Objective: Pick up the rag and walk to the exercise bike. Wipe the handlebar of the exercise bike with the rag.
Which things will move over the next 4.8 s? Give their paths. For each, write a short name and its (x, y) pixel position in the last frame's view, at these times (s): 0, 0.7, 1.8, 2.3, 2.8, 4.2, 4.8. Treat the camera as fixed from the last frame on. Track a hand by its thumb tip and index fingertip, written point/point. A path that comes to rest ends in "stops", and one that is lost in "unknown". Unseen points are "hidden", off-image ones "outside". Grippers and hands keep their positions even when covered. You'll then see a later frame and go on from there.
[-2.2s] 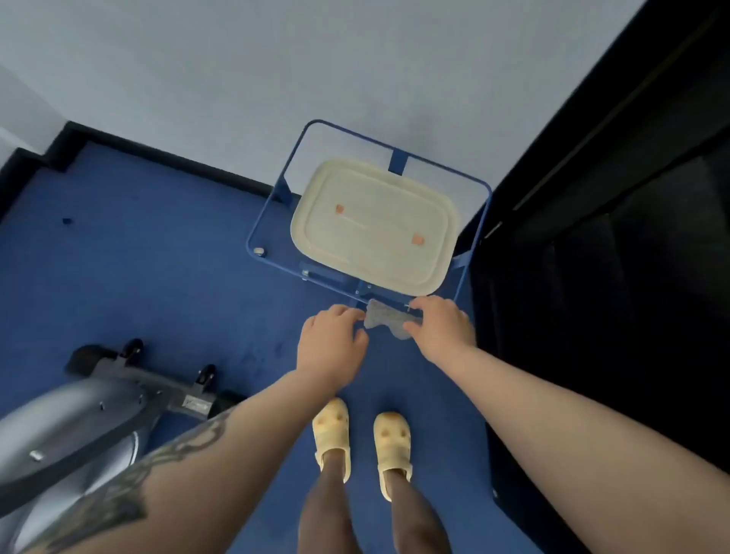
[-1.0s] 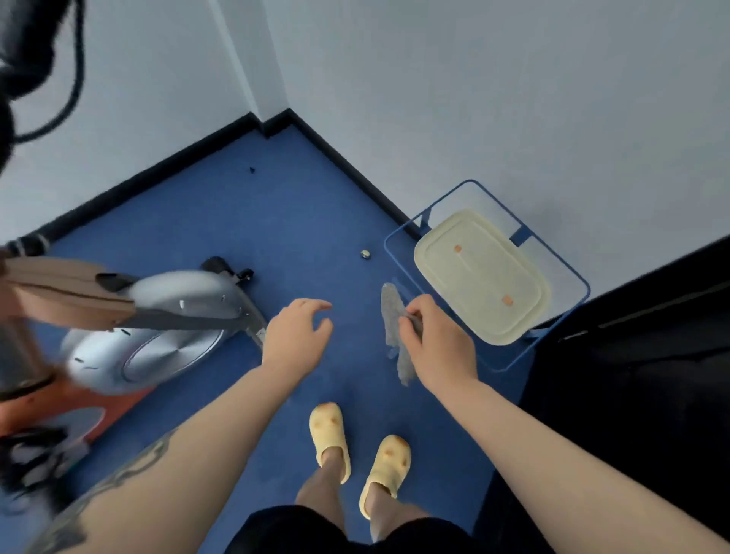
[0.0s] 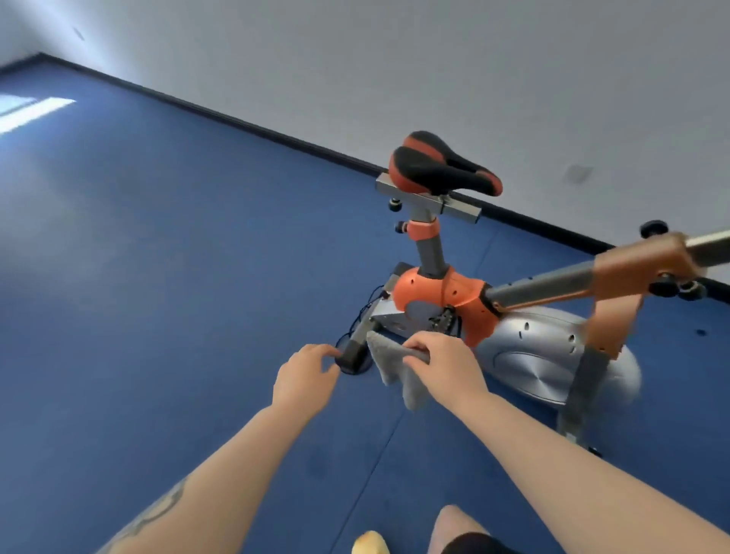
gray cloth rag: (397, 364) (281, 232) (316, 119) (377, 96) (440, 109) (666, 88) outside
left hand: (330, 361)/(338, 348) (243, 243)/(250, 239) (296, 108)/(306, 112) (364, 79)/(372, 85) (443, 85)/(450, 92) (688, 85)/(701, 92) outside
right hand: (407, 356)/(402, 355) (293, 222)/(289, 226) (321, 116)/(320, 117) (384, 94)/(383, 95) (449, 106)/(448, 108) (695, 74)/(696, 77) outside

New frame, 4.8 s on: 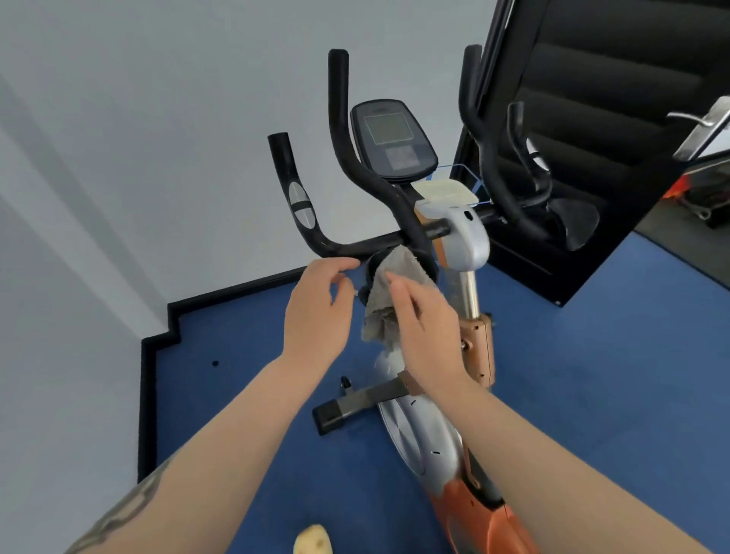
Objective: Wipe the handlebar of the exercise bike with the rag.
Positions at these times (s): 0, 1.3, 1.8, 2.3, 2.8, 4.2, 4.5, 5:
gray cloth rag: (388, 295) (401, 273) (397, 306) (405, 265) (408, 271) (397, 272) (402, 271) (403, 277)
left hand: (343, 277)/(360, 259) (367, 265)/(381, 249) (367, 264)/(383, 248) (367, 264)/(384, 248) (365, 265)/(381, 250) (366, 268)/(388, 274) (366, 268)/(388, 267) (368, 268)/(391, 267)
right hand: (396, 285)/(381, 277) (383, 281)/(378, 258) (398, 290)/(389, 277) (397, 271)/(398, 251) (405, 246)/(407, 238) (405, 257)/(400, 238) (412, 241)/(404, 230) (410, 272)/(410, 244)

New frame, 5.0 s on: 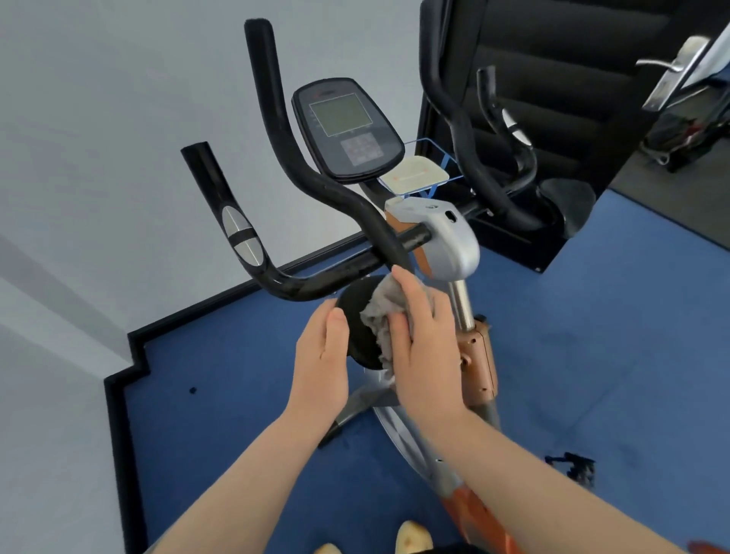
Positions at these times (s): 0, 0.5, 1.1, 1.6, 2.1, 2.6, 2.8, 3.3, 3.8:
gray cloth rag: (384, 314) (382, 310) (388, 313) (388, 316) (389, 303) (386, 300) (389, 294) (377, 287) (389, 302)
left hand: (339, 310)/(367, 301) (337, 309)/(366, 300) (338, 309)/(366, 305) (338, 308)/(362, 312) (339, 309)/(366, 307) (341, 308)/(367, 311) (340, 309)/(365, 316) (332, 306)/(338, 289) (358, 312)/(352, 285)
right hand: (392, 308)/(387, 270) (397, 288)/(381, 259) (389, 306)/(386, 280) (387, 292)/(379, 274) (367, 303)/(383, 272) (367, 303)/(384, 276) (387, 275)/(388, 277) (365, 282)/(360, 258) (377, 307)/(370, 294)

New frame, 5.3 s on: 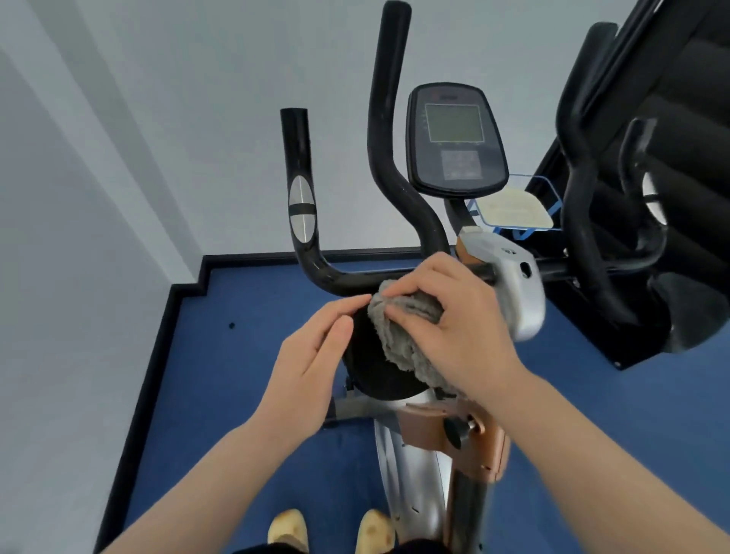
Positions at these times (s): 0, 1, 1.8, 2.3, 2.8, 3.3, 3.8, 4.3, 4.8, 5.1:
gray cloth rag: (403, 331) (379, 344) (403, 333) (406, 330) (420, 341) (408, 332) (405, 354) (385, 360) (396, 347) (402, 353)
left hand: (349, 319)/(376, 298) (330, 339)/(351, 317) (352, 306)/(365, 316) (340, 304)/(361, 317) (342, 306)/(370, 317) (341, 307)/(368, 318) (348, 318)/(370, 317) stops
right hand: (388, 312)/(386, 298) (367, 353)/(358, 341) (396, 317)/(395, 312) (397, 310)/(407, 298) (412, 348)/(423, 317) (386, 299)/(392, 287) (398, 361)/(383, 351) (381, 360)/(367, 356) (388, 328)/(380, 317) (398, 333)/(379, 322)

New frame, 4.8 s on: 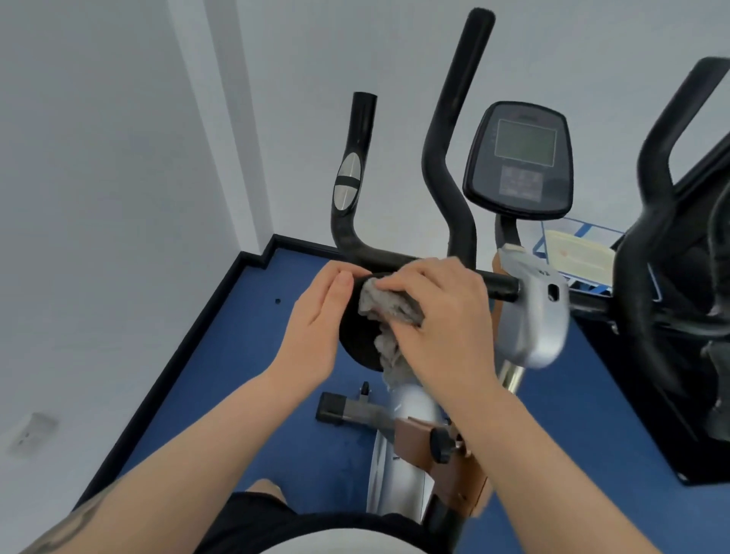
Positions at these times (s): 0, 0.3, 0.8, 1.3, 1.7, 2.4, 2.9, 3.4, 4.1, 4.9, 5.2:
gray cloth rag: (389, 319) (392, 325) (467, 284) (448, 296) (451, 299) (456, 283) (450, 274) (453, 276) (444, 233) (442, 229) (448, 267)
left hand: (349, 272)/(374, 284) (349, 274)/(375, 282) (406, 268)/(424, 262) (401, 276)/(410, 277) (399, 277)/(411, 278) (399, 274)/(408, 277) (397, 275)/(412, 276) (415, 259)/(430, 260) (417, 260)/(424, 265) (414, 269)/(418, 271) (406, 272)/(407, 278)
right hand: (388, 300)/(381, 285) (395, 306)/(378, 288) (453, 275)/(469, 261) (453, 294)/(450, 276) (457, 300)/(455, 281) (455, 295)/(455, 277) (448, 270)/(453, 255) (458, 271)/(458, 252) (449, 221)/(449, 209) (446, 208)/(445, 193) (454, 255)/(456, 238)

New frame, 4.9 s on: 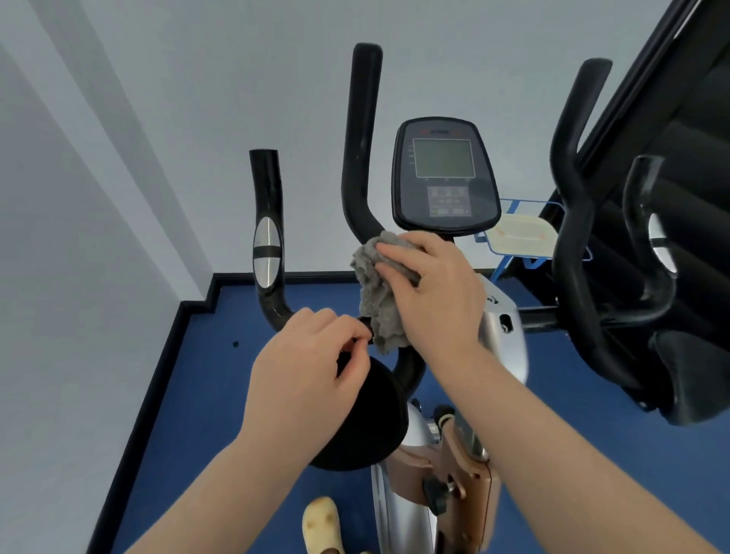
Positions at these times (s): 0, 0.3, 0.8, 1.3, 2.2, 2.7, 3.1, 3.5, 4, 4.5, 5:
gray cloth rag: (381, 284) (397, 326) (406, 363) (395, 335) (403, 365) (398, 341) (407, 356) (410, 367) (396, 336) (403, 354) (399, 344)
left hand: (361, 345)/(366, 345) (354, 351)/(356, 355) (346, 354)/(353, 351) (347, 352)/(352, 348) (348, 342)/(354, 349) (345, 341)/(349, 351) (345, 342)/(351, 358) (346, 344)/(352, 357) (344, 343)/(347, 355) (346, 342)/(353, 360) (343, 342)/(348, 354)
right hand: (379, 261)/(375, 245) (400, 313)/(397, 293) (399, 373)/(403, 349) (403, 320)/(402, 303) (404, 366)/(399, 346) (409, 328)/(407, 312) (408, 356)/(410, 337) (403, 369)/(404, 353) (406, 316)/(405, 304) (403, 357)/(404, 340) (406, 332)/(406, 320)

